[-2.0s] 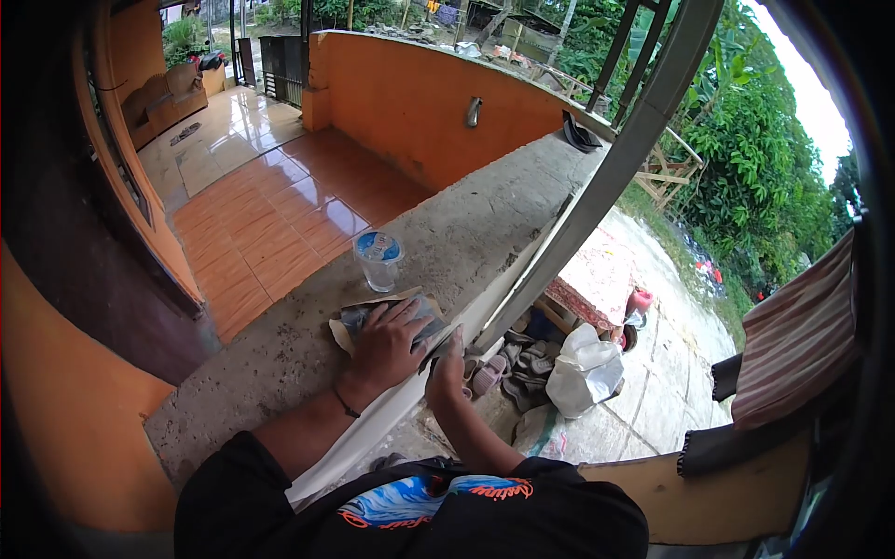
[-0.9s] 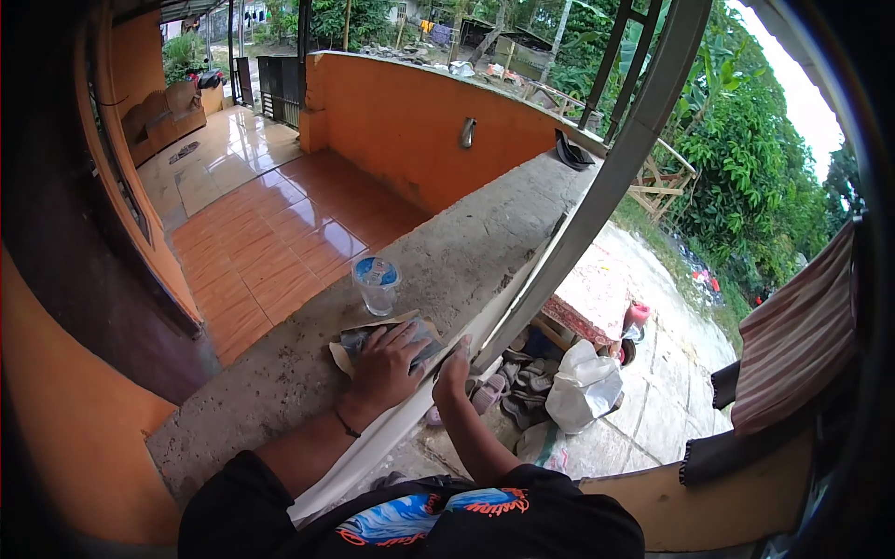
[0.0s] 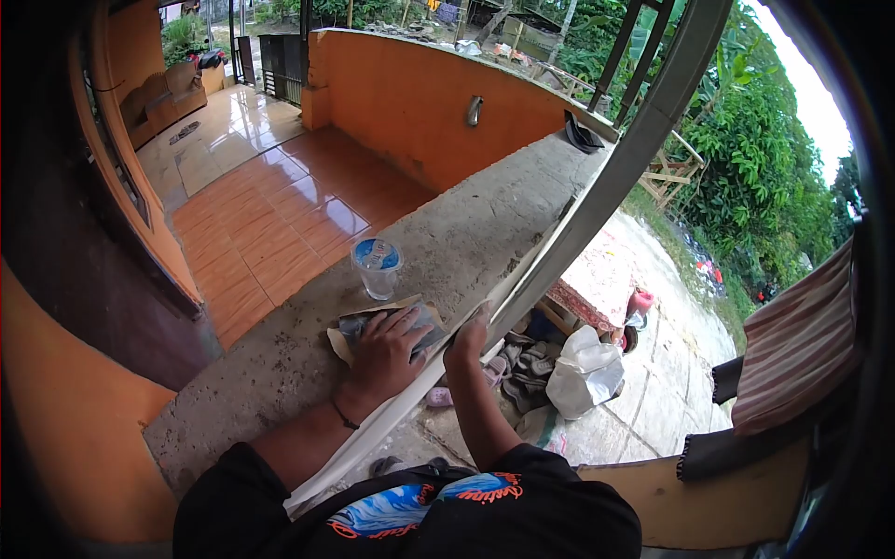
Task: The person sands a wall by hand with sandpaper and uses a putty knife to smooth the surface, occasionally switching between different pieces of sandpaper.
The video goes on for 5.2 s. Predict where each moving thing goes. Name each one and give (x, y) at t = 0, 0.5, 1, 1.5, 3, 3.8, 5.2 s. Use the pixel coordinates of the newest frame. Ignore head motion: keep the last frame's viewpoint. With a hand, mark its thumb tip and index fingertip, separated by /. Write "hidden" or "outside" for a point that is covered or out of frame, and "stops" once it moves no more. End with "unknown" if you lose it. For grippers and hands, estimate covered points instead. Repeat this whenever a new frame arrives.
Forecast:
small folded piece of sandpaper: (477, 313) (473, 315) (474, 313) (479, 307) (470, 330) (486, 314) hidden
right hand: (482, 307)/(471, 298) (472, 311)/(472, 304) (486, 304)/(472, 294) (488, 300)/(477, 292) (478, 320)/(455, 318) (488, 311)/(470, 302) (405, 397)/(392, 387)

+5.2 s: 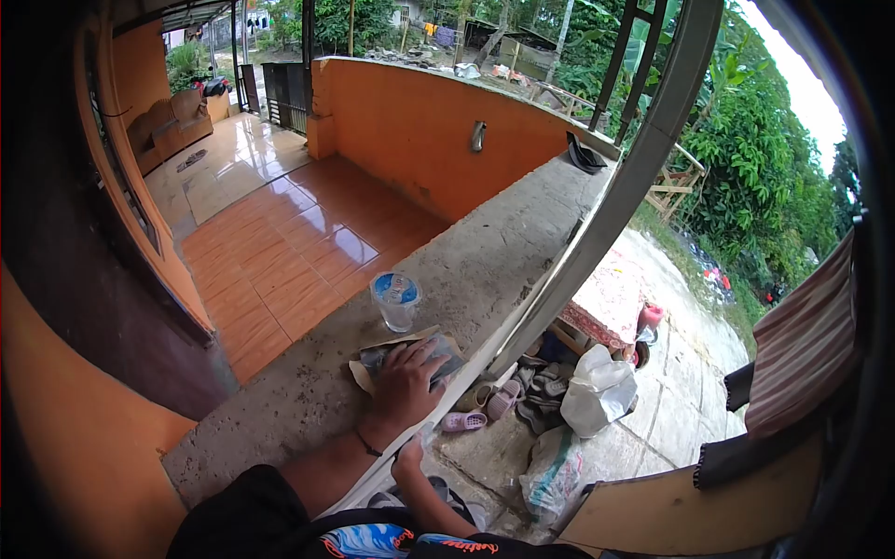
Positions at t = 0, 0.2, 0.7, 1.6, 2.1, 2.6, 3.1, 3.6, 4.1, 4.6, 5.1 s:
small folded piece of sandpaper: hidden hidden hidden hidden hidden (529, 301) (416, 436) (419, 441) (516, 320) (506, 337) (399, 458)
right hand: (423, 424)/(410, 415) (452, 384)/(435, 373) (405, 429)/(391, 425) (442, 392)/(429, 386) (449, 394)/(437, 389) (531, 299)/(516, 296) (422, 426)/(410, 421) (428, 413)/(420, 405) (516, 321)/(502, 318) (506, 330)/(491, 325) (416, 420)/(403, 415)

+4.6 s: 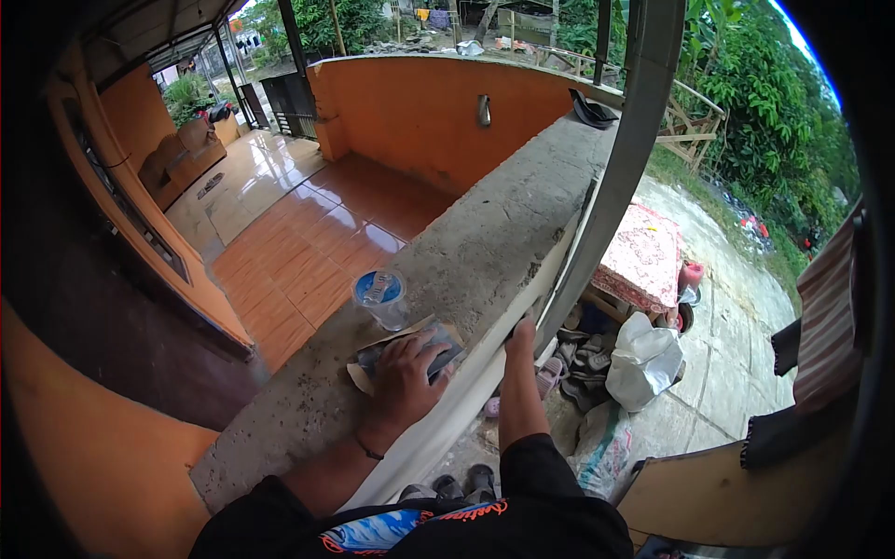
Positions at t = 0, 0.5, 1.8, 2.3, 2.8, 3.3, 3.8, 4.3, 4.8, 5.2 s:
small folded piece of sandpaper: (527, 319) (430, 453) (443, 437) (497, 366) (554, 282) (494, 360) (426, 453) (406, 457) (396, 478) (493, 354)
left hand: (450, 367)/(446, 348) (448, 370)/(444, 349) (470, 380)/(447, 342) (471, 375)/(444, 338) (470, 376)/(447, 338) (467, 374)/(451, 341) (462, 382)/(456, 352) (457, 381)/(458, 352) (453, 369)/(450, 348) (452, 364)/(451, 345)
right hand: (526, 311)/(511, 307) (445, 414)/(433, 409) (457, 424)/(443, 428) (494, 367)/(483, 376) (551, 286)/(544, 286) (492, 358)/(485, 362) (438, 442)/(421, 441) (400, 461)/(414, 445) (400, 463)/(413, 438) (489, 359)/(489, 342)

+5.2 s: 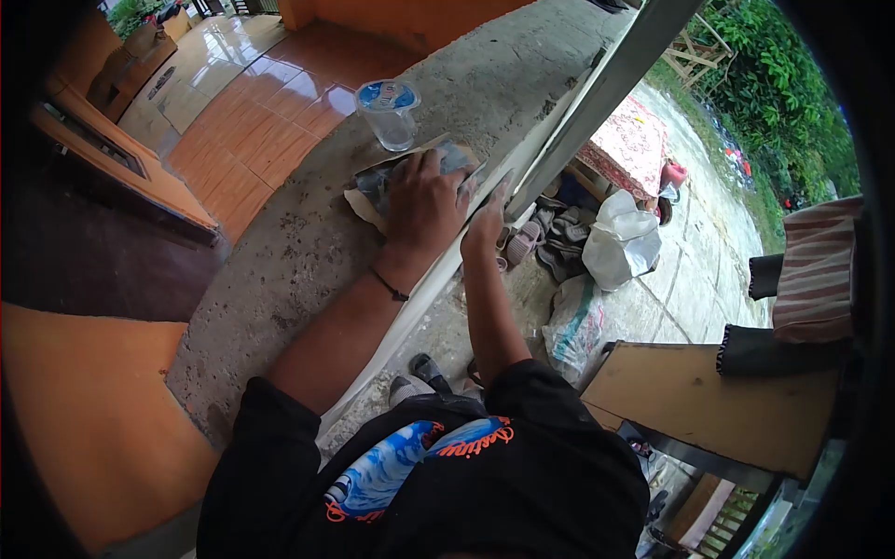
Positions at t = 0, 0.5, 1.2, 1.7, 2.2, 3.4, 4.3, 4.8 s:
small folded piece of sandpaper: (501, 190) (531, 152) (540, 137) (582, 86) (570, 103) hidden (391, 345) (380, 353)
right hand: (499, 194)/(495, 179) (532, 152)/(518, 144) (536, 143)/(528, 140) (582, 89)/(570, 91) (573, 100)/(571, 100) (454, 236)/(438, 223) (380, 342)/(396, 311) (371, 351)/(364, 347)

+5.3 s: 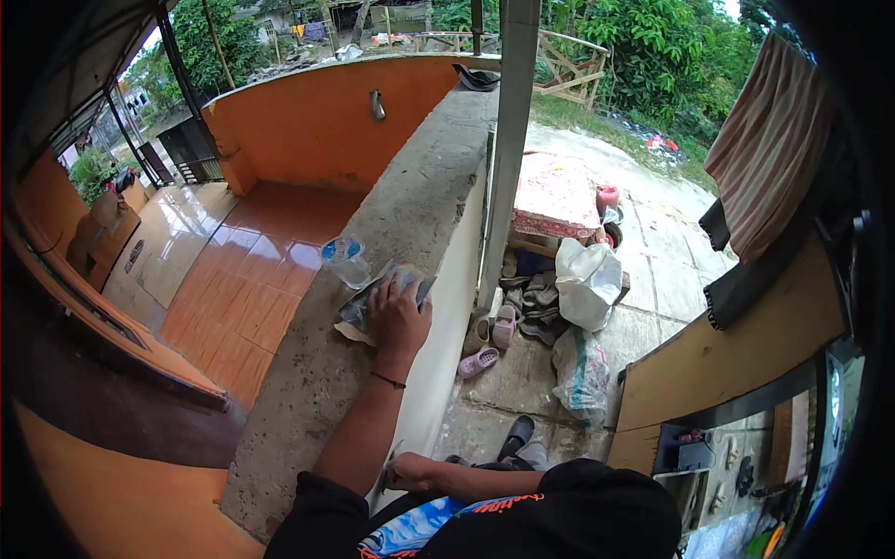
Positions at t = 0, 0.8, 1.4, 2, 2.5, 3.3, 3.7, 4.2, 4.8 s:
small folded piece of sandpaper: (387, 474) (397, 458) (416, 417) (420, 393) (460, 247) (477, 186) (485, 191) (422, 440) (439, 376)
right hand: (401, 475)/(392, 477) (397, 444)/(384, 445) (419, 404)/(406, 410) (429, 373)/(420, 380) (462, 244)/(457, 250) (483, 176)/(476, 186) (485, 182)/(474, 191) (425, 430)/(415, 437) (436, 380)/(426, 388)

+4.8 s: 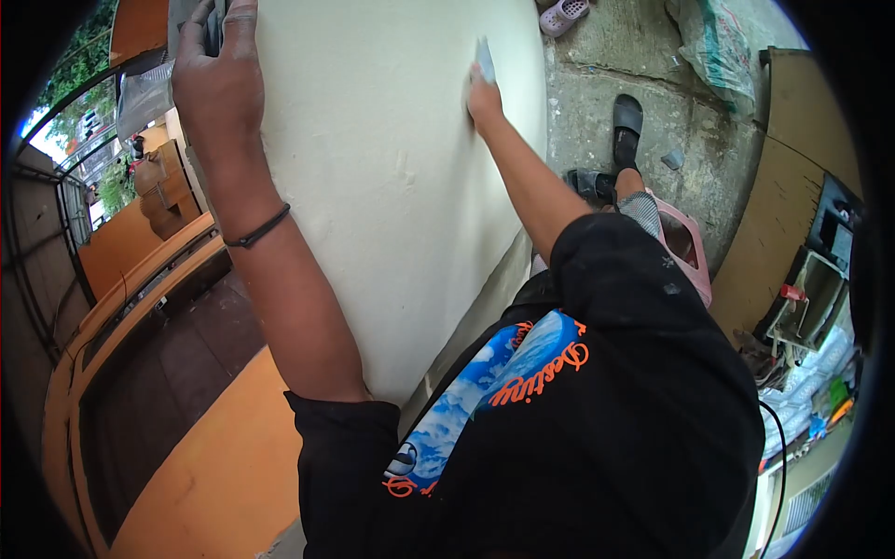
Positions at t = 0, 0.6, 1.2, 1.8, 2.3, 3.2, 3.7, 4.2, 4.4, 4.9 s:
small folded piece of sandpaper: (484, 61) (407, 13) (453, 117) (428, 205) (398, 68) (501, 174) (508, 107) hidden outside hidden
left hand: outside/(218, 6) outside outside/(217, 2) outside outside (243, 1)/(224, 2) outside (267, 4)/(216, 10) (253, 30)/(200, 52) (235, 67)/(183, 110)
right hand: (476, 71)/(475, 84) (399, 31)/(409, 28) (445, 137)/(460, 124) (411, 214)/(425, 165) (385, 102)/(399, 56) (498, 159)/(485, 166) (496, 104)/(493, 109) unknown

